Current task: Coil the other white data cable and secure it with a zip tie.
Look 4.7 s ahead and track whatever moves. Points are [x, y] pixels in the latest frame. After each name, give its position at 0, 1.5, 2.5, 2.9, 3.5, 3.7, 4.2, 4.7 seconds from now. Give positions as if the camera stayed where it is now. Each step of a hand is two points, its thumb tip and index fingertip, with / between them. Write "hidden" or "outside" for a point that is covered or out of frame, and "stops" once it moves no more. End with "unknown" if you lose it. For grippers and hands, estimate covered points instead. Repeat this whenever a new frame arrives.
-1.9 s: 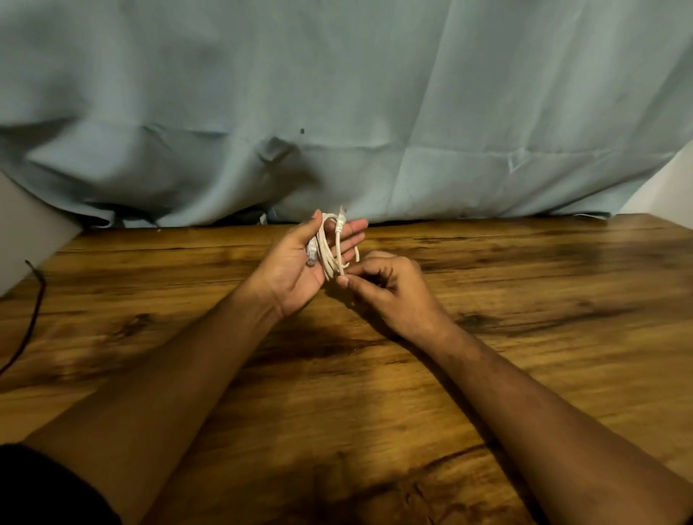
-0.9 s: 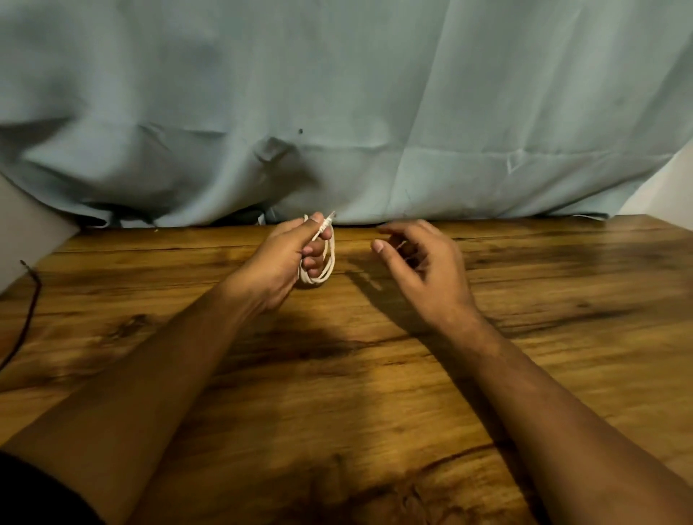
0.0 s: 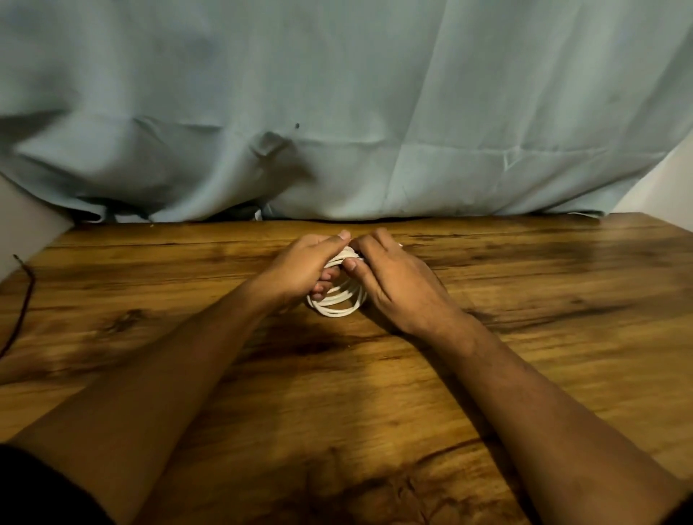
white data cable: [337, 284] [347, 281] [355, 279] stops
left hand: [347, 232]/[347, 263] [346, 238]/[348, 250] [348, 261]/[341, 245] [342, 245]/[344, 273] [352, 262]/[349, 247] [349, 264]/[348, 249] [346, 264]/[340, 252] [365, 297]/[347, 264]
right hand: [347, 260]/[350, 254] [356, 259]/[364, 262] [366, 259]/[376, 266] [361, 262]/[373, 267] [366, 260]/[376, 267] [363, 260]/[374, 267] [361, 265]/[372, 258] [366, 261]/[379, 259]

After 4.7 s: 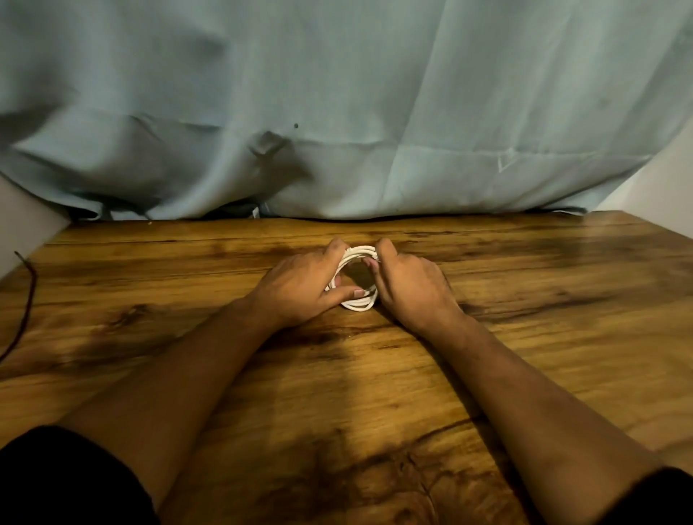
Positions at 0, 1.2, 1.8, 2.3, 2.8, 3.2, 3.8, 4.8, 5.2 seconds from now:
white data cable: [355, 277] [352, 276] [354, 278] [350, 276] [235, 255] [23, 232] [9, 243] [322, 245] [325, 245]
black zip tie: [28, 306] [28, 306] [28, 306] [28, 306] [28, 306] [28, 306] [75, 314] [387, 298] [371, 269]
left hand: [364, 291]/[346, 259] [352, 247]/[357, 267] [355, 247]/[354, 267] [343, 246]/[343, 265] [218, 228]/[223, 250] outside/[1, 230] outside [308, 222]/[318, 241] [310, 223]/[319, 240]
right hand: [365, 257]/[377, 255] [364, 258]/[375, 257] [363, 257]/[375, 255] [367, 262]/[375, 262] [281, 302]/[290, 298] [92, 348]/[112, 335] [37, 347]/[65, 344] [379, 286]/[392, 297] [368, 267]/[380, 269]

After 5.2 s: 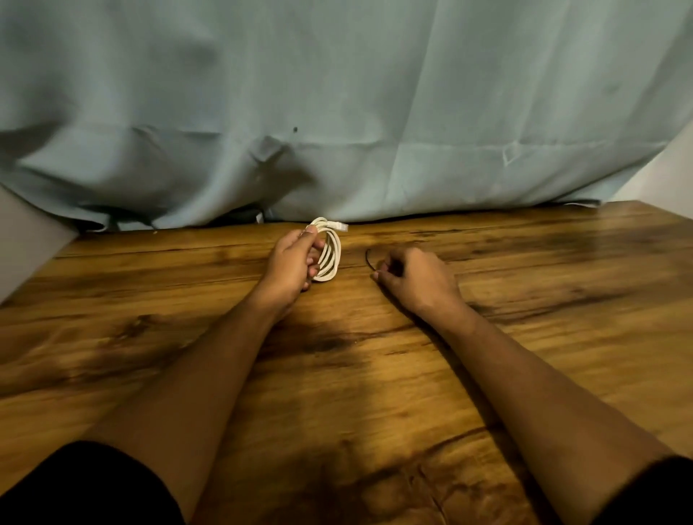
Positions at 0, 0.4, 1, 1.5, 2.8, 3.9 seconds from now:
white data cable: [327, 249] [326, 250] [326, 250] [328, 254] [350, 267] [343, 258]
black zip tie: [376, 271] [379, 254] [360, 245] [354, 260] [357, 252] [349, 254]
left hand: [311, 226]/[320, 244] [310, 228]/[319, 245] [310, 227]/[319, 245] [312, 232]/[318, 250] [341, 234]/[354, 242] [331, 224]/[336, 241]
right hand: [372, 269]/[385, 271] [384, 258]/[382, 249] [373, 252]/[373, 252] [368, 268]/[366, 263] [360, 261]/[364, 253] [357, 265]/[362, 258]

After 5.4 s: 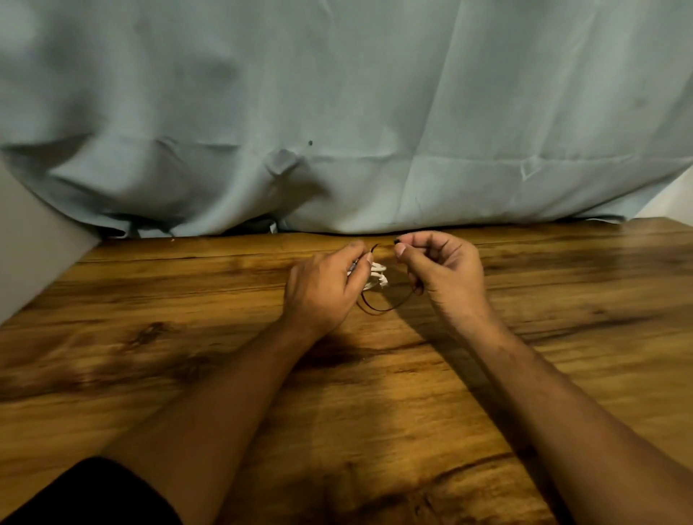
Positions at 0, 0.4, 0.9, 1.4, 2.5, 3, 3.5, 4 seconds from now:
black zip tie: [384, 308] [378, 313] [391, 306] [392, 309] [396, 313] [394, 315] [386, 297] [422, 232]
left hand: [368, 253]/[364, 256] [374, 257]/[370, 258] [376, 259]/[373, 260] [378, 261]/[374, 260] [380, 267]/[377, 265] [385, 261]/[386, 253] [380, 258]/[382, 255] [372, 254]/[373, 260]
right hand: [399, 249]/[398, 244] [391, 253]/[393, 246] [391, 253]/[392, 249] [389, 257]/[389, 251] [388, 259]/[393, 249] [390, 263]/[395, 258] [403, 251]/[403, 249] [428, 236]/[435, 218]

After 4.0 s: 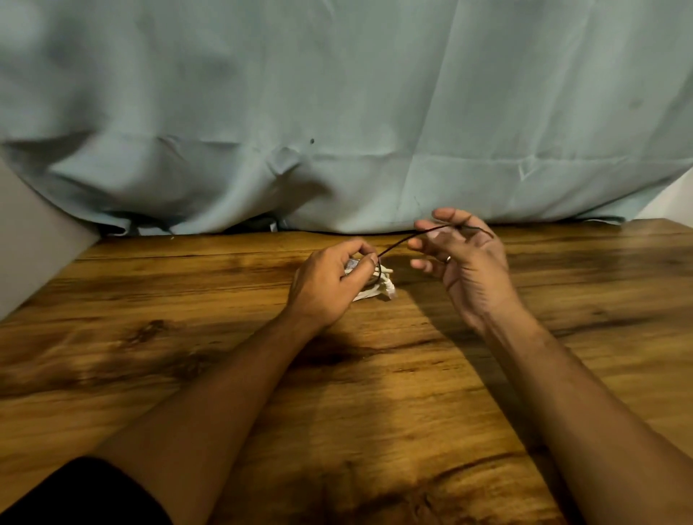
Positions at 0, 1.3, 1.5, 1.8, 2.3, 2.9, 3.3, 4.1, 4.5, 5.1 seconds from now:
white data cable: [374, 283] [372, 287] [395, 296] [385, 294] [414, 303] [397, 299] [390, 297] [389, 297] [389, 298] [400, 302]
black zip tie: [422, 232] [439, 211] [458, 208] [443, 205] [460, 209] [437, 194] [451, 215] [411, 238] [432, 192] [444, 198]
left hand: [373, 253]/[373, 259] [369, 246]/[377, 260] [395, 257]/[397, 276] [381, 250]/[380, 269] [417, 269]/[413, 273] [403, 264]/[400, 273] [395, 261]/[392, 270] [379, 253]/[389, 266] [381, 254]/[381, 270] [396, 260]/[389, 273]
right hand: [429, 236]/[436, 218] [401, 245]/[403, 243] [422, 234]/[425, 234] [405, 241]/[408, 240] [430, 243]/[433, 245] [419, 236]/[425, 235] [398, 259]/[397, 248] [389, 261]/[390, 262] [387, 259]/[394, 264] [402, 258]/[406, 264]

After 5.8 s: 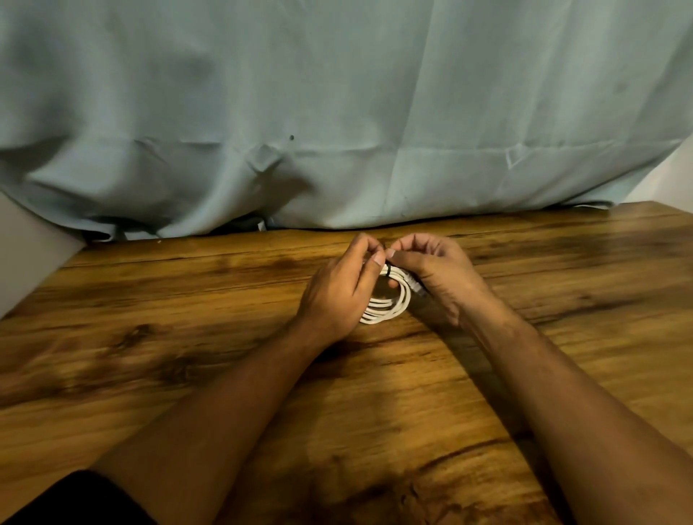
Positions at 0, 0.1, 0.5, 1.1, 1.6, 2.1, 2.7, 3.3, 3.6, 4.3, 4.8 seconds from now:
black zip tie: [389, 267] [386, 266] [373, 276] [373, 281] [397, 211] [404, 227] [384, 269] [376, 277] [372, 282] [387, 240] [391, 247]
left hand: [381, 251]/[380, 256] [378, 251]/[377, 257] [369, 250]/[372, 260] [364, 245]/[375, 260] [368, 249]/[374, 268] [375, 254]/[373, 271] [371, 254]/[371, 272] [366, 251]/[363, 269] [364, 252]/[364, 270] [368, 253]/[366, 271] [371, 254]/[369, 273]
right hand: [384, 256]/[386, 254] [383, 253]/[383, 264] [374, 285]/[372, 277] [371, 275]/[372, 272] [377, 253]/[380, 257] [384, 257]/[393, 246] [382, 255]/[387, 272] [381, 291]/[377, 280] [370, 283]/[372, 283] [381, 254]/[389, 264] [381, 257]/[384, 266]

